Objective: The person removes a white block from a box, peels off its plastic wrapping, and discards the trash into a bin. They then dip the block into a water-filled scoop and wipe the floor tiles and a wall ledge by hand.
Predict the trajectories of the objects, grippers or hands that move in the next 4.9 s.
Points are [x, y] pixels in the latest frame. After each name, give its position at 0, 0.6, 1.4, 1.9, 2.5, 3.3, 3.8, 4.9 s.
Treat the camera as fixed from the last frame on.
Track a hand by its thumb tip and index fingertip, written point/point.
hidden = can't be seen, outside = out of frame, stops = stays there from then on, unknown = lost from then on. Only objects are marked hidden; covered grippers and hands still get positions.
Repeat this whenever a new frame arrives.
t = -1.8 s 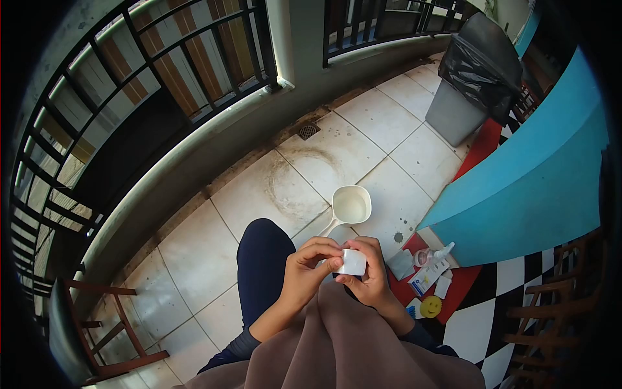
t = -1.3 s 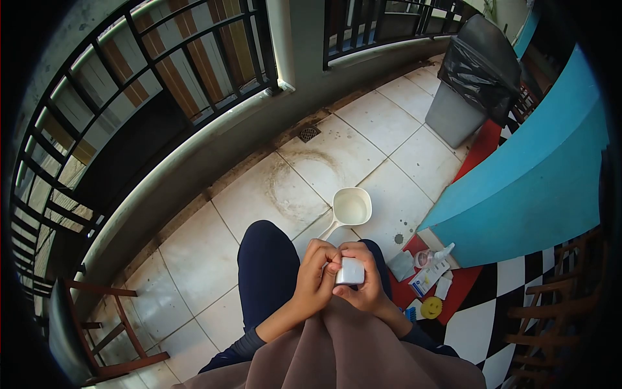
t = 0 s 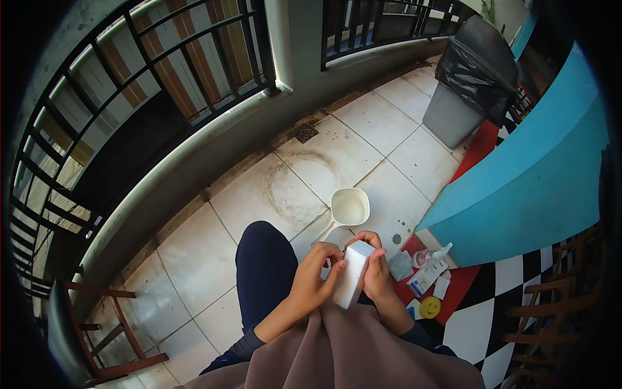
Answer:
white rectangular block: [353, 274] [360, 284] [346, 281] [351, 279] [360, 277] [345, 280] [346, 282] [339, 281]
left hand: [345, 262]/[341, 259] [337, 274]/[341, 270] [323, 257]/[327, 254] [328, 264]/[331, 256] [349, 274]/[347, 263] [347, 291]/[355, 253] [345, 294]/[358, 255] [351, 295]/[352, 254]
right hand: [382, 251]/[355, 239] [360, 261]/[348, 249] [334, 306]/[340, 259] [338, 305]/[345, 257] [347, 305]/[357, 263] [366, 269]/[365, 265] [367, 264]/[365, 254] [354, 281]/[356, 278]

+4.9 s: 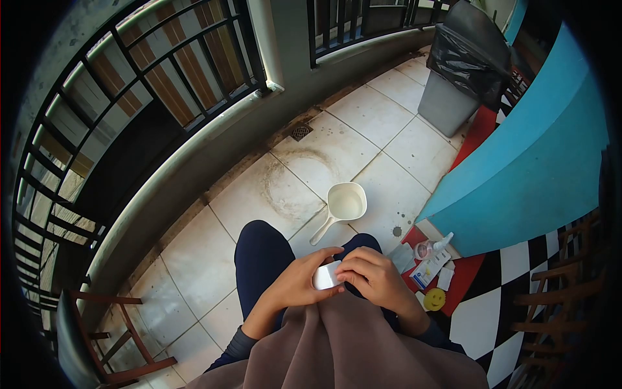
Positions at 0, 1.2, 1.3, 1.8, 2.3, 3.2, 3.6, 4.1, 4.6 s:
white rectangular block: [328, 276] [329, 259] [325, 253] [339, 265] [347, 276] [348, 282] [348, 281] [345, 283] [339, 282]
left hand: [342, 290]/[341, 248] [335, 277]/[326, 239] [328, 267]/[318, 234] [331, 284]/[328, 249] [320, 275]/[324, 264] [320, 277]/[321, 270] [323, 278]/[323, 269] [325, 273]/[323, 269] [318, 254]/[316, 257]
right hand: [343, 276]/[344, 272] [350, 254]/[349, 249] [350, 252]/[351, 242] [340, 287]/[343, 250] [346, 283]/[340, 257] [344, 283]/[337, 265] [346, 282]/[335, 268] [342, 282]/[333, 272] [337, 290]/[331, 265]

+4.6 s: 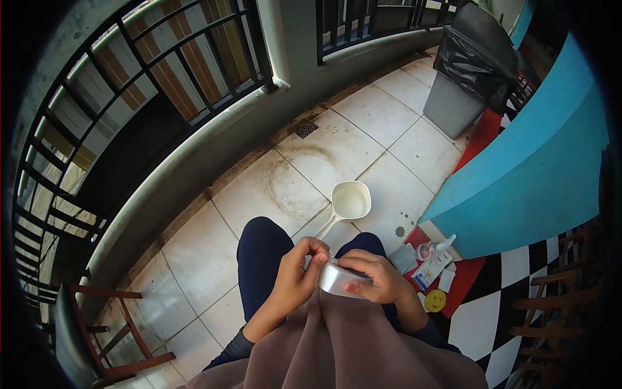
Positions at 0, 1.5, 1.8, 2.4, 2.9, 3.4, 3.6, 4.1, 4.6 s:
white rectangular block: [345, 281] [338, 268] [336, 268] [351, 256] [383, 243] [301, 267] [260, 245] [250, 250] [255, 248]
clear plastic wrapping scrap: hidden [320, 247] [318, 241] [308, 233] hidden hidden hidden hidden hidden
left hand: [324, 253]/[323, 255] [321, 249]/[320, 252] [316, 241]/[313, 244] [303, 231]/[302, 236] [315, 260]/[305, 227] [311, 290]/[305, 258] [276, 258]/[271, 246] [261, 259]/[256, 249] [266, 257]/[264, 249]
right hand: [343, 289]/[337, 264] [332, 285]/[340, 254] [330, 285]/[339, 254] [348, 265]/[360, 240] [384, 249]/[391, 221] [326, 253]/[321, 246] [314, 250]/[312, 248] [313, 264]/[314, 263] [311, 263]/[311, 265]

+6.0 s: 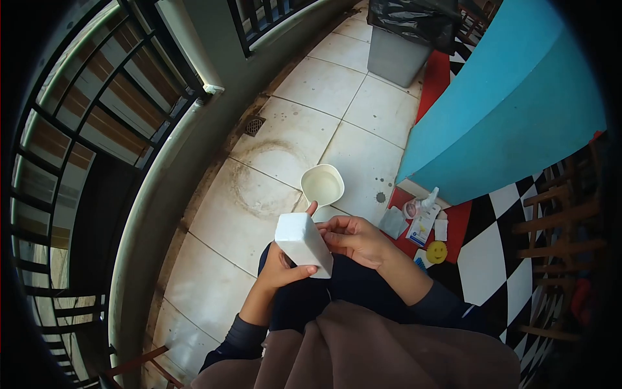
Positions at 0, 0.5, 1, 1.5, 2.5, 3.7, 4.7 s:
white rectangular block: [303, 244] [178, 220] hidden hidden hidden outside hidden
clear plastic wrapping scrap: hidden [312, 207] hidden hidden outside hidden hidden
left hand: [313, 268]/[321, 229] [204, 279]/[199, 203] unknown
right hand: [329, 233]/[323, 233] [318, 194]/[322, 196] unknown

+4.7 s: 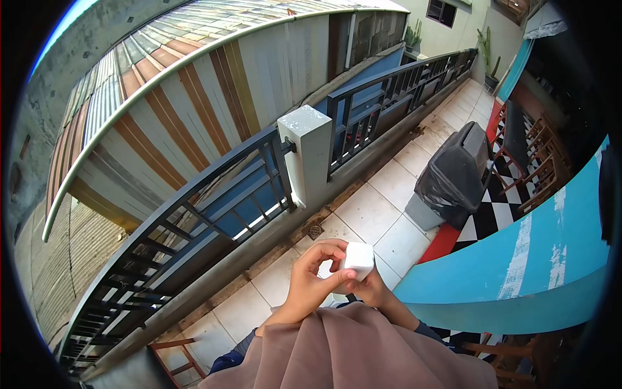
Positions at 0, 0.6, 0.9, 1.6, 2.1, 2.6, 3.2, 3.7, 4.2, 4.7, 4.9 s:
white rectangular block: [357, 262] [368, 270] [365, 281] [356, 287] [345, 272] [344, 269] [342, 268] [347, 269] [387, 255] [422, 201] [441, 172]
clear plastic wrapping scrap: hidden hidden [348, 274] [331, 280] [323, 259] [314, 258] [310, 254] [304, 248] [294, 236] [401, 201] [433, 174]
left hand: [354, 271]/[344, 256] [353, 266]/[352, 264] [343, 271]/[342, 272] [345, 278]/[339, 277] [328, 264]/[323, 271] [307, 252]/[304, 260] [301, 246]/[294, 250] [293, 244]/[286, 249] [271, 232]/[266, 238] [388, 190]/[393, 195] [434, 168]/[428, 175]
right hand: [344, 285]/[345, 249] [363, 284]/[364, 252] [372, 287]/[355, 263] [345, 306]/[347, 265] [354, 265]/[337, 259] [342, 269]/[338, 258] [353, 268]/[332, 258] [363, 264]/[332, 260] [391, 256]/[375, 248] [428, 206]/[407, 198] [445, 175]/[431, 172]

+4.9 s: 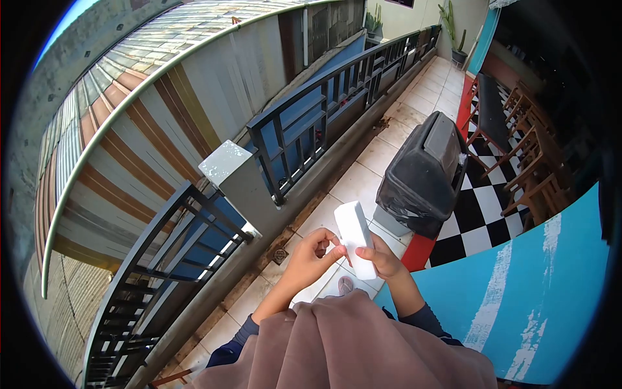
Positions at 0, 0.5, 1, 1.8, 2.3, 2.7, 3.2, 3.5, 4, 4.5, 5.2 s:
white rectangular block: [356, 239] [396, 178] [439, 163] [498, 159] [491, 160] [487, 162] [506, 168] [504, 169] [505, 171] [502, 172] [467, 175]
clear plastic wrapping scrap: [340, 248] [381, 172] [428, 153] [482, 154] [484, 152] [486, 151] [471, 144] hidden hidden hidden hidden
left hand: [339, 242]/[335, 248] [386, 168]/[385, 180] [427, 151]/[427, 163] [476, 147]/[477, 150] [485, 150]/[480, 156] [487, 149]/[481, 152] [471, 143]/[468, 146] [462, 168]/[452, 163] [455, 172]/[457, 167] [464, 169]/[462, 169] [380, 190]/[379, 186]
right hand: [357, 249]/[344, 237] [399, 185]/[384, 174] [438, 162]/[426, 162] [502, 157]/[491, 156] [493, 158]/[486, 156] [489, 161]/[486, 160] [509, 166]/[502, 165] [506, 165]/[502, 165] [506, 166]/[503, 168] [504, 167]/[498, 169] [474, 171]/[459, 167]

